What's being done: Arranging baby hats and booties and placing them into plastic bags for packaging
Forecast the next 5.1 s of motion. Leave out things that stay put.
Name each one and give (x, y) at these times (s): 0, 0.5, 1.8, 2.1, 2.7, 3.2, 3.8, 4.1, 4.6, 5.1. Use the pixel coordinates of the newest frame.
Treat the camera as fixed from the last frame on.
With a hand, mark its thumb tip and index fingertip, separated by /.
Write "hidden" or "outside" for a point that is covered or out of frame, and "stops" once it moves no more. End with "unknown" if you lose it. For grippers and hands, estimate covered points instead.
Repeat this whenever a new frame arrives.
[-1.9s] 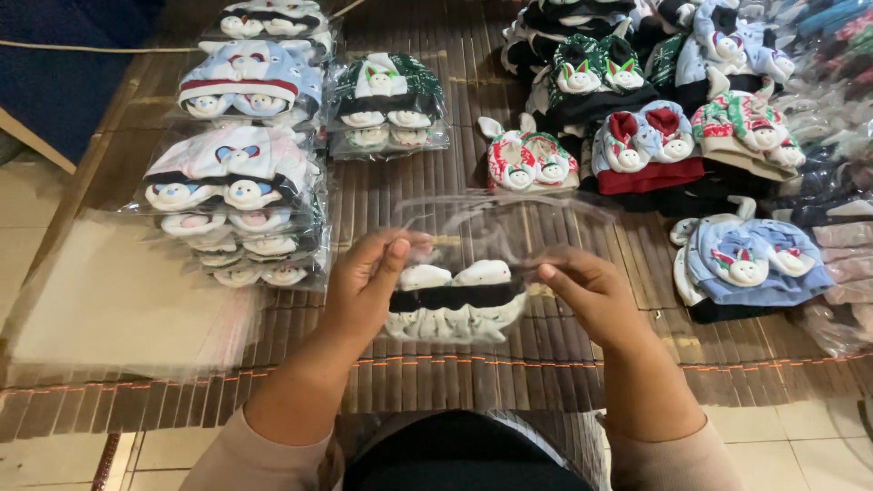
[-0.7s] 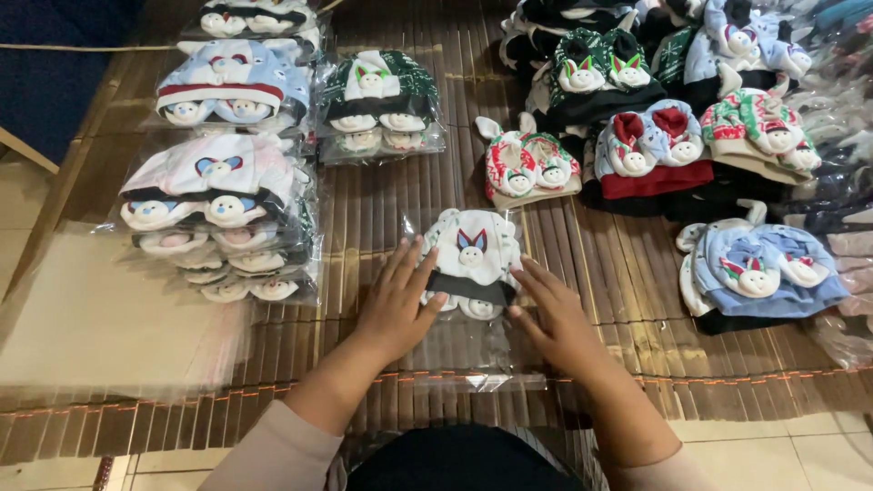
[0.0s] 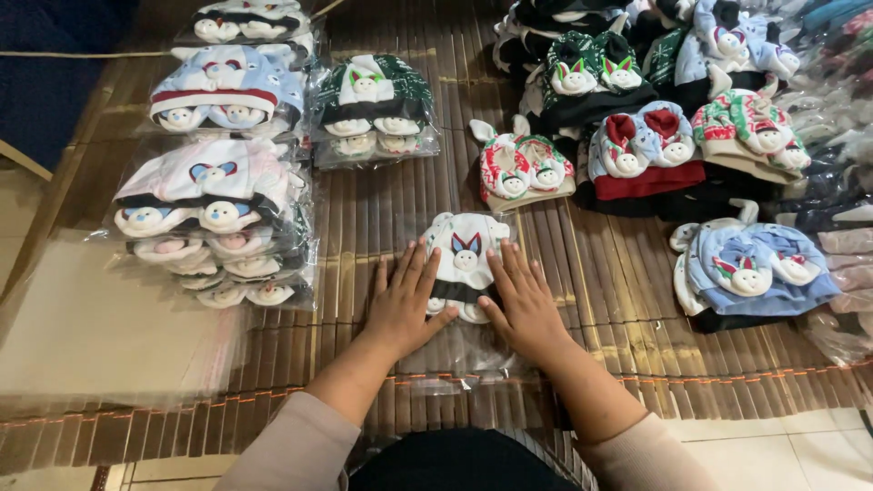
bagged white hat and booties set: (465, 266) (464, 267) (461, 267) (461, 270) (468, 274) (465, 294) (461, 299) (466, 296) (460, 286) (462, 285)
left hand: (458, 310)/(438, 249) (460, 315)/(438, 250) (399, 313)/(394, 310) (404, 325)/(392, 301) (395, 311)/(400, 286) (395, 345)/(407, 324) (390, 344)/(392, 323) (439, 293)/(439, 261) (457, 287)/(454, 243) (456, 286)/(452, 243)
right hand: (481, 300)/(490, 252) (475, 301)/(484, 256) (529, 317)/(529, 314) (528, 321)/(528, 314) (539, 313)/(544, 302) (529, 355)/(529, 346) (523, 349)/(531, 343) (493, 296)/(496, 264) (459, 290)/(465, 249) (458, 288)/(463, 249)

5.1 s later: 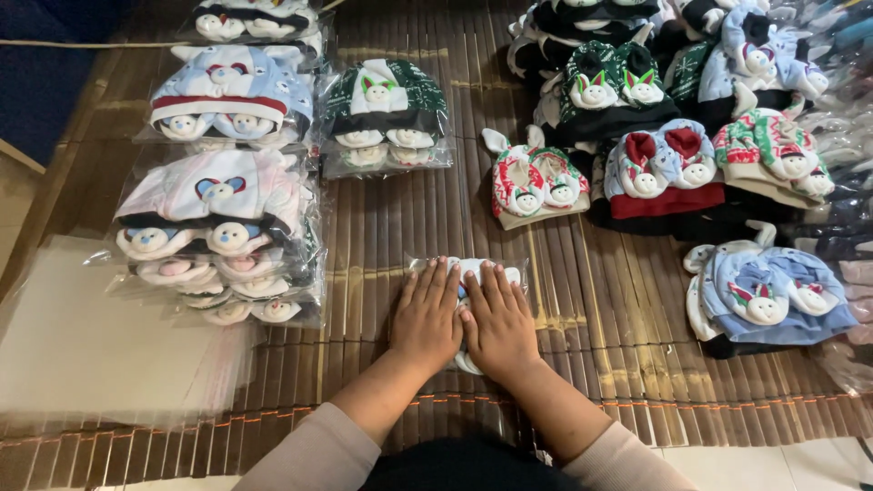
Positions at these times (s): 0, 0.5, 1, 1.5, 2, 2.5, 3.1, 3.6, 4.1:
bagged white hat and booties set: (467, 308) (466, 309) (465, 311) (463, 315) (459, 317) (445, 332) (408, 129) (393, 98) (385, 101)
left hand: (460, 308)/(458, 265) (460, 311)/(457, 265) (460, 312)/(441, 263) (455, 306)/(438, 264) (437, 302)/(408, 272) (422, 310)/(410, 308) (360, 119)/(347, 93) (348, 81)/(343, 41) (508, 172)/(514, 126)
right hand: (462, 312)/(468, 271) (463, 312)/(470, 271) (460, 312)/(480, 268) (460, 315)/(477, 269) (432, 394)/(437, 310) (434, 388)/(430, 324) (480, 396)/(491, 335) (476, 399)/(487, 342) (476, 398)/(487, 342)

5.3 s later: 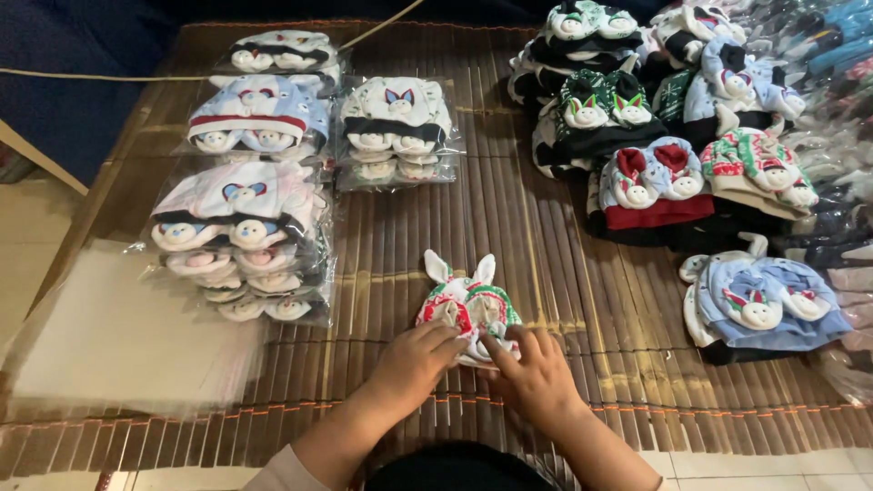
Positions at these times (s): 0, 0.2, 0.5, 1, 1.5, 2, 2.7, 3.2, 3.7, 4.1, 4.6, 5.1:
red-green patterned hat with ears: (468, 314) (463, 313) (468, 306) (471, 318) (471, 318) (465, 310) (485, 303) (491, 297) (493, 297) (491, 298) (485, 305) (476, 305)
red-green patterned bootie: (447, 318) (443, 314) (445, 303) (414, 309) (389, 309) (389, 317) (389, 317) (389, 317) (389, 317) (389, 317) (374, 300) (535, 305)
red-green patterned bootie: (492, 316) (489, 308) (493, 296) (522, 301) (546, 304) (547, 307) (564, 293) (501, 316) (506, 326) (510, 334) (514, 343) (514, 343)
left hand: (454, 361)/(466, 340) (456, 355)/(469, 335) (456, 339)/(468, 323) (404, 319)/(403, 299) (408, 358)/(413, 323) (462, 361)/(475, 325) (474, 308)/(476, 300) (469, 310)/(476, 298) (492, 311)/(498, 301) (484, 343)/(488, 318) (499, 355)/(491, 318) (473, 339)/(464, 339)
right hand: (484, 371)/(487, 334) (490, 358)/(477, 323) (503, 348)/(477, 313) (527, 320)/(529, 309) (534, 348)/(543, 315) (495, 359)/(491, 331) (568, 329)/(561, 301) (504, 364)/(482, 342) (504, 349)/(499, 340) (477, 367)/(470, 350) (381, 326)/(369, 306) (527, 330)/(534, 290)

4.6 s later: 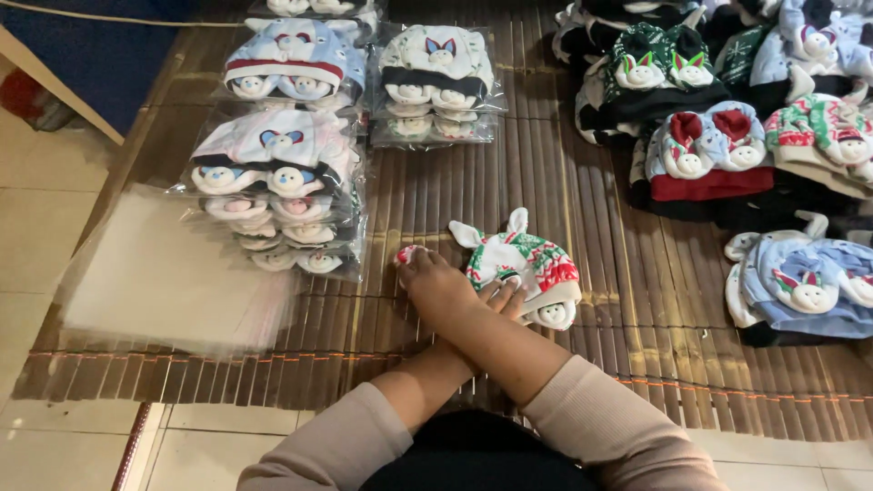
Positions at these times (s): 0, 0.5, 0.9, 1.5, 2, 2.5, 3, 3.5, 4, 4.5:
red-green patterned bootie: (411, 261) (582, 270) (511, 292) (501, 303) (505, 307) (510, 312) stops
left hand: (535, 323)/(529, 286) (510, 304)/(501, 303) (486, 294)/(489, 279) (495, 292)/(506, 281) (492, 292)/(503, 288) (485, 313)/(510, 290) (496, 308)/(519, 282) (499, 287)/(507, 264) (499, 284)/(514, 273) (495, 301)/(505, 294)
right hand: (416, 286)/(405, 265) (573, 294)/(583, 253) (519, 332)/(499, 302) (516, 318)/(510, 282) (493, 325)/(489, 314) (550, 325)/(540, 313) (550, 305)/(542, 280) (539, 282)/(535, 269) (543, 296)/(537, 283) (565, 312)/(568, 306)

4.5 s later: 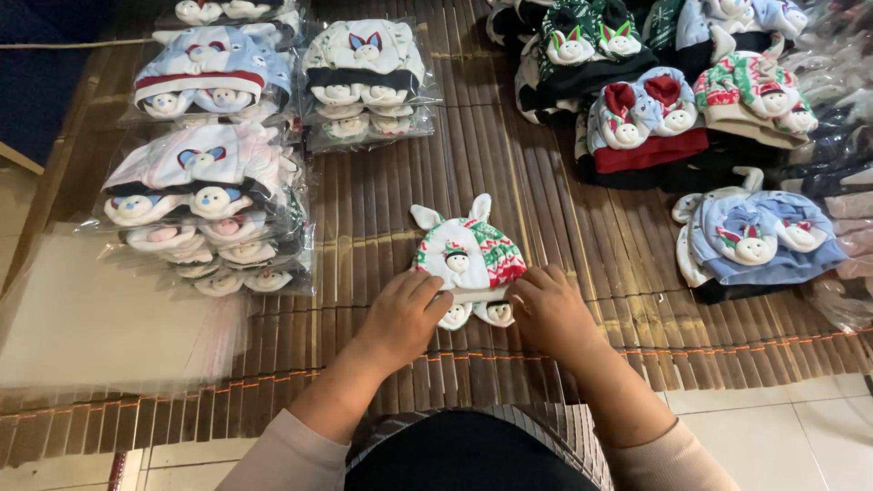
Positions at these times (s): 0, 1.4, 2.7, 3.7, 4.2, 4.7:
red-green patterned hat with ears: (468, 259) (467, 264) (453, 246) (498, 265) (523, 267) (585, 258)
clear plastic bag: hidden hidden hidden (92, 327) (190, 319) (426, 263)
left hand: (442, 300)/(451, 291) (439, 260)/(409, 250) (444, 283)/(447, 251) (221, 341)/(200, 328) (271, 383)/(268, 366) (487, 339)/(492, 318)
right hand: (514, 300)/(517, 294) (498, 256)/(524, 238) (447, 271)/(473, 242) (512, 299)/(520, 251) (538, 295)/(550, 253) (599, 289)/(619, 253)

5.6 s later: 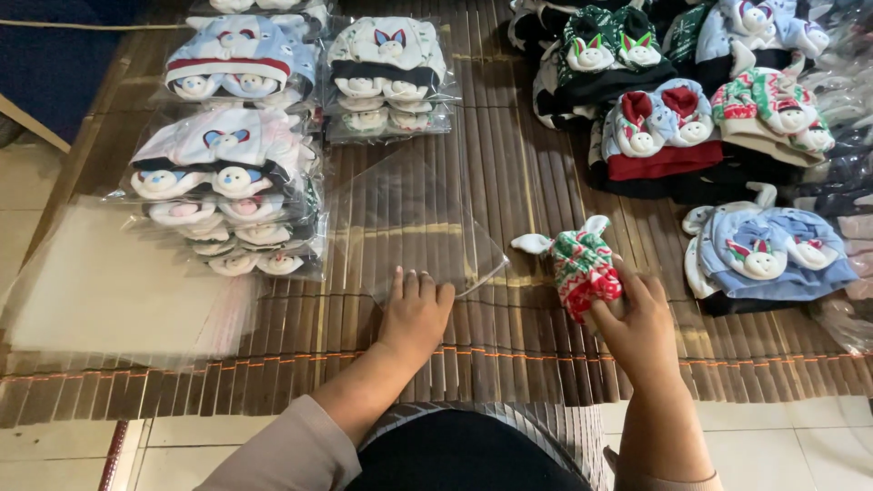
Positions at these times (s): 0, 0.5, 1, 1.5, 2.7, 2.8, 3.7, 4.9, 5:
red-green patterned hat with ears: (585, 271) (588, 269) (500, 345) (517, 354) (481, 298) (479, 287) (485, 272) (469, 262) (469, 260)
clear plastic bag: (420, 225) (413, 229) (425, 226) (429, 226) (430, 232) (439, 238) (475, 258) (470, 262) (470, 264)
left hand: (441, 291)/(437, 292) (424, 280)/(424, 273) (437, 301)/(435, 258) (443, 300)/(443, 254) (468, 290)/(471, 279) (475, 294)/(481, 281) (527, 347)/(534, 331) (504, 361)/(514, 344) (481, 359)/(488, 318)
right hand: (597, 304)/(615, 263) (599, 309)/(613, 262) (546, 371)/(514, 317) (545, 358)/(531, 324) (485, 332)/(518, 295) (488, 332)/(514, 294) (532, 313)/(527, 291) (475, 333)/(469, 293) (472, 337)/(460, 298)

